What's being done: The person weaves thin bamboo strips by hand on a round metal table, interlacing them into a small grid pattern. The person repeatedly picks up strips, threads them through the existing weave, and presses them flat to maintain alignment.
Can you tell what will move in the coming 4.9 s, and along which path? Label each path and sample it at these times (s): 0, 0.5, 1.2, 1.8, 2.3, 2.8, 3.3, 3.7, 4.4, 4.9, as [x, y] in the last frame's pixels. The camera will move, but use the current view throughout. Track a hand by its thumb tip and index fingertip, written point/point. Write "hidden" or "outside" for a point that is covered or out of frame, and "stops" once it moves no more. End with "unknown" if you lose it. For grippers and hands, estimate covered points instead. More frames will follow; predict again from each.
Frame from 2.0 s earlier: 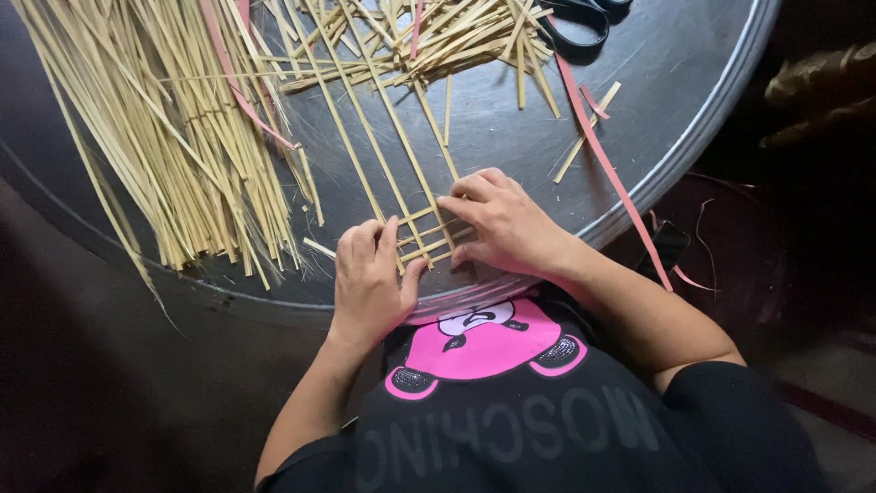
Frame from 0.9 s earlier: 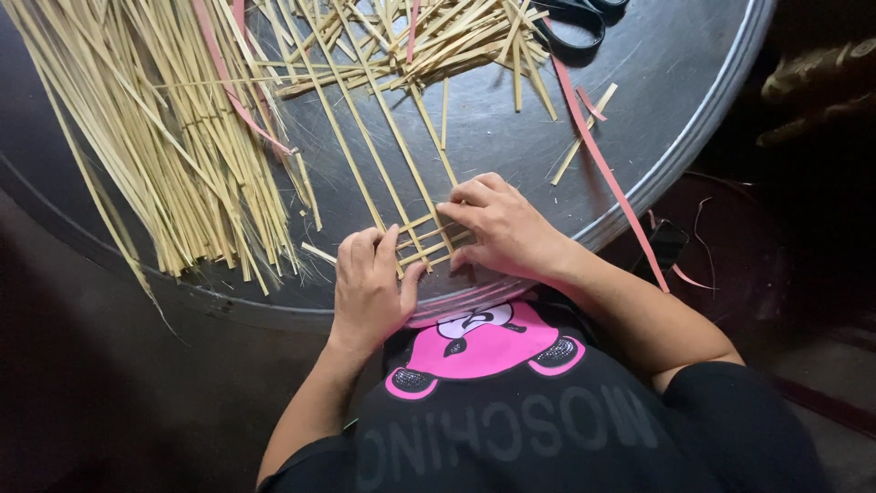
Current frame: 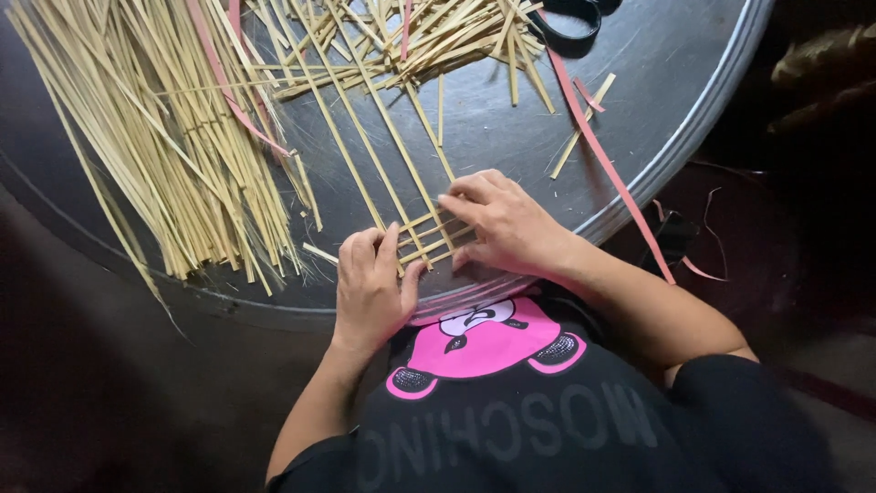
small bunch of short bamboo strips: hidden hidden hidden hidden hidden [440, 55] [480, 17] [472, 14] [450, 47] hidden
left hand: [419, 265]/[393, 225] [411, 271]/[393, 244] [413, 270]/[388, 239] [416, 270]/[392, 233] [336, 126]/[313, 97] [353, 131]/[335, 103] [354, 127]/[340, 103] [360, 129]/[348, 104] [367, 130]/[357, 108] [369, 133]/[359, 111]
right hand: [460, 260]/[443, 199] [461, 245]/[451, 222] [452, 247]/[442, 212] [453, 232]/[450, 199] [443, 46]/[436, 35] [443, 59]/[433, 51] [458, 20]/[459, 4] outside [444, 33]/outside [474, 11]/[479, 11]

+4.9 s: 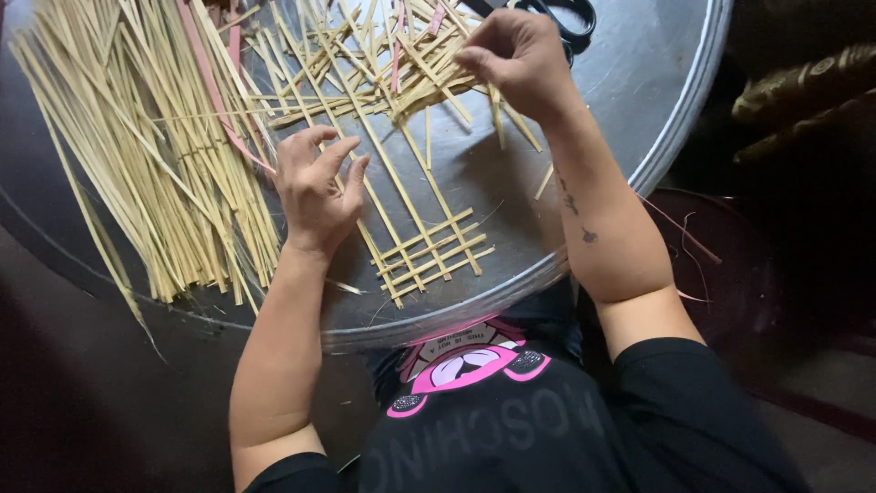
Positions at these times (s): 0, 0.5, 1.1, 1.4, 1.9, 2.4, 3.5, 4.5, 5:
short thin bamboo strip: hidden hidden [478, 58] [413, 114] [394, 138] [444, 146] [442, 155] [431, 178] [429, 171]
left hand: [363, 161]/[354, 141] [364, 163]/[355, 141] [363, 162]/[355, 141] [348, 148]/[325, 120] [355, 157]/[350, 154] [383, 174]/[367, 145] [398, 185]/[393, 160] [358, 161]/[343, 159] [363, 138]/[339, 152]
right hand: [462, 52]/[466, 52] [474, 43]/[481, 30] [469, 55]/[471, 47] [425, 112]/[425, 106] [407, 141]/[414, 134] [476, 148]/[478, 139] [481, 153]/[473, 150] [466, 165]/[454, 161] [462, 158]/[457, 152]

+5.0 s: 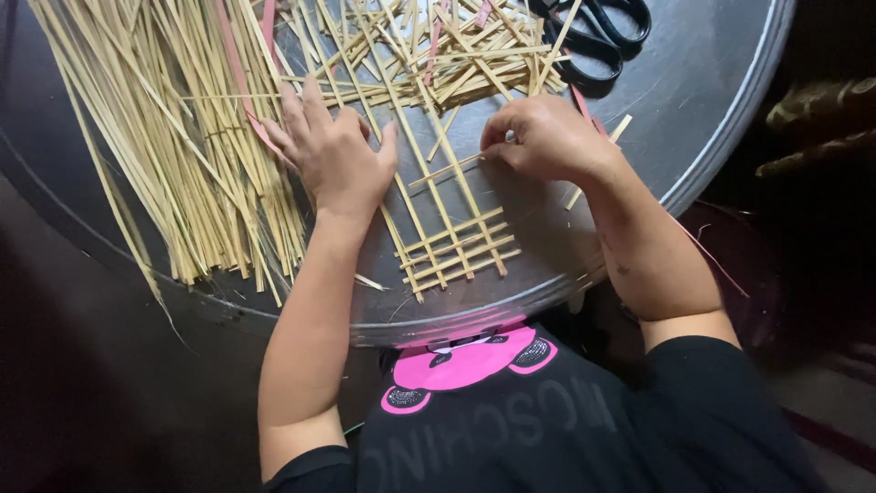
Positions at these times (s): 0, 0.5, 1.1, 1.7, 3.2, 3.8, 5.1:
woven bamboo strip grid: [448, 238] [440, 241] [439, 239] [444, 239] [439, 237] [440, 240] [432, 250]
short thin bamboo strip: [456, 166] [451, 169] [450, 168] [450, 168] [433, 163] [429, 175] [418, 195]
left hand: [390, 125]/[363, 138] [371, 118]/[365, 133] [352, 38]/[327, 51] [339, 30]/[339, 39] [333, 56]/[343, 38] [336, 61]/[345, 40] [347, 61]/[309, 17]
right hand: [492, 156]/[487, 149] [485, 153]/[479, 150] [484, 153]/[479, 149] [482, 151]/[482, 146] [476, 160]/[475, 155] [466, 169]/[462, 162] [463, 181]/[455, 176]

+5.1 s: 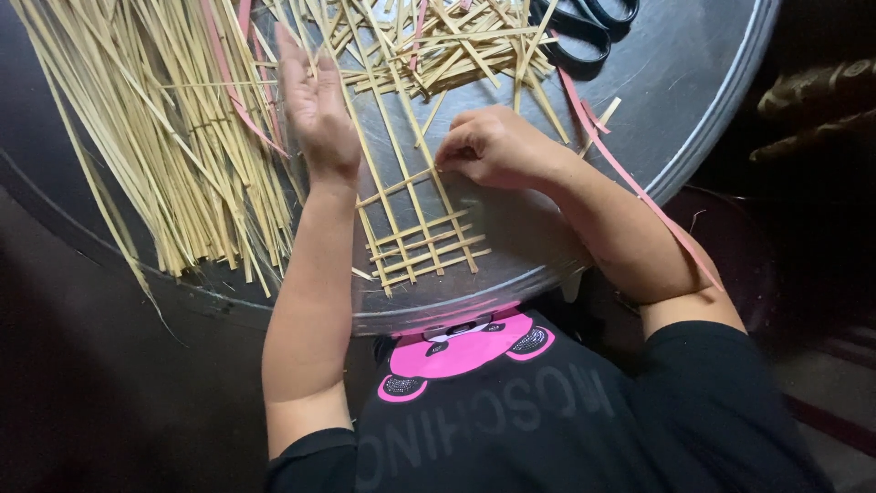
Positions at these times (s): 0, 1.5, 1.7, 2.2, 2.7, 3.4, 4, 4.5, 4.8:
short thin bamboo strip: [404, 183] [410, 205] [410, 205] [415, 211] stops
right hand: [448, 168]/[441, 163] [462, 194]/[453, 191] [466, 196]/[453, 194] [467, 197]/[455, 195] [490, 271]/[471, 234] [478, 284]/[464, 240] [479, 280]/[464, 231] [480, 285]/[467, 226] [478, 284]/[470, 218]

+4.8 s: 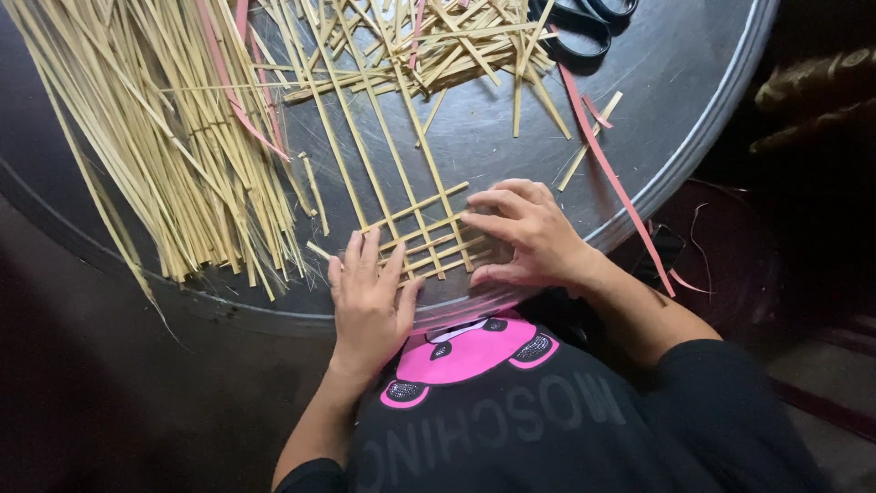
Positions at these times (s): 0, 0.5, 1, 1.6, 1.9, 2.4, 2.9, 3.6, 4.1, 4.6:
left hand: [416, 282]/[399, 244] [424, 278]/[406, 245] [424, 276]/[408, 247] [426, 277]/[411, 248] [425, 278]/[413, 248] [417, 265]/[390, 222] [418, 264]/[399, 225] [423, 296]/[419, 275] [419, 292]/[421, 274] [380, 305]/[375, 279]
right hand: [473, 282]/[464, 216] [460, 271]/[458, 204] [453, 269]/[447, 210] [454, 268]/[447, 215] [456, 268]/[446, 215] [449, 276]/[435, 191] [449, 276]/[434, 200] [479, 279]/[480, 252] [477, 277]/[481, 261] [476, 274]/[478, 261]

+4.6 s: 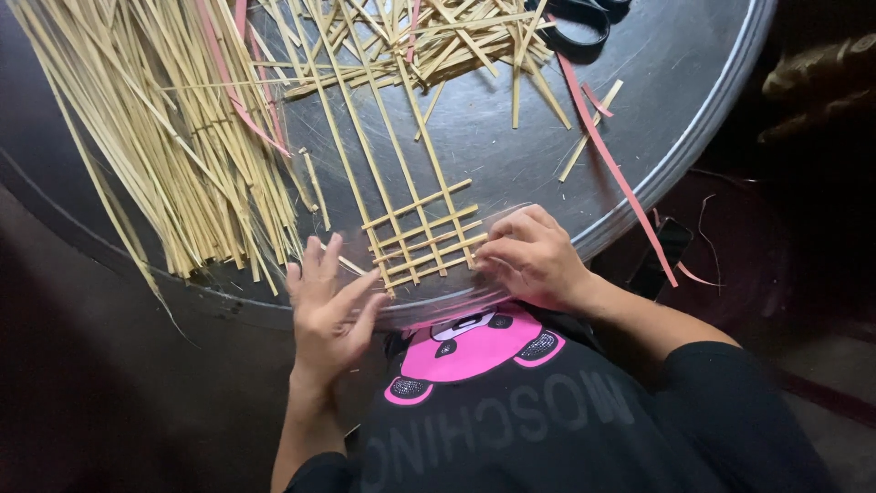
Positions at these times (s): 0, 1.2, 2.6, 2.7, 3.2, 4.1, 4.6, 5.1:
left hand: [385, 299]/[380, 273] [434, 260]/[418, 224] [435, 261]/[420, 227] unknown
right hand: [480, 267]/[482, 254] [449, 263]/[437, 192] [454, 260]/[441, 204] [455, 260]/[441, 204] [461, 256]/[446, 199] [453, 234]/[446, 204] [462, 223]/[455, 191] [460, 238]/[454, 198]

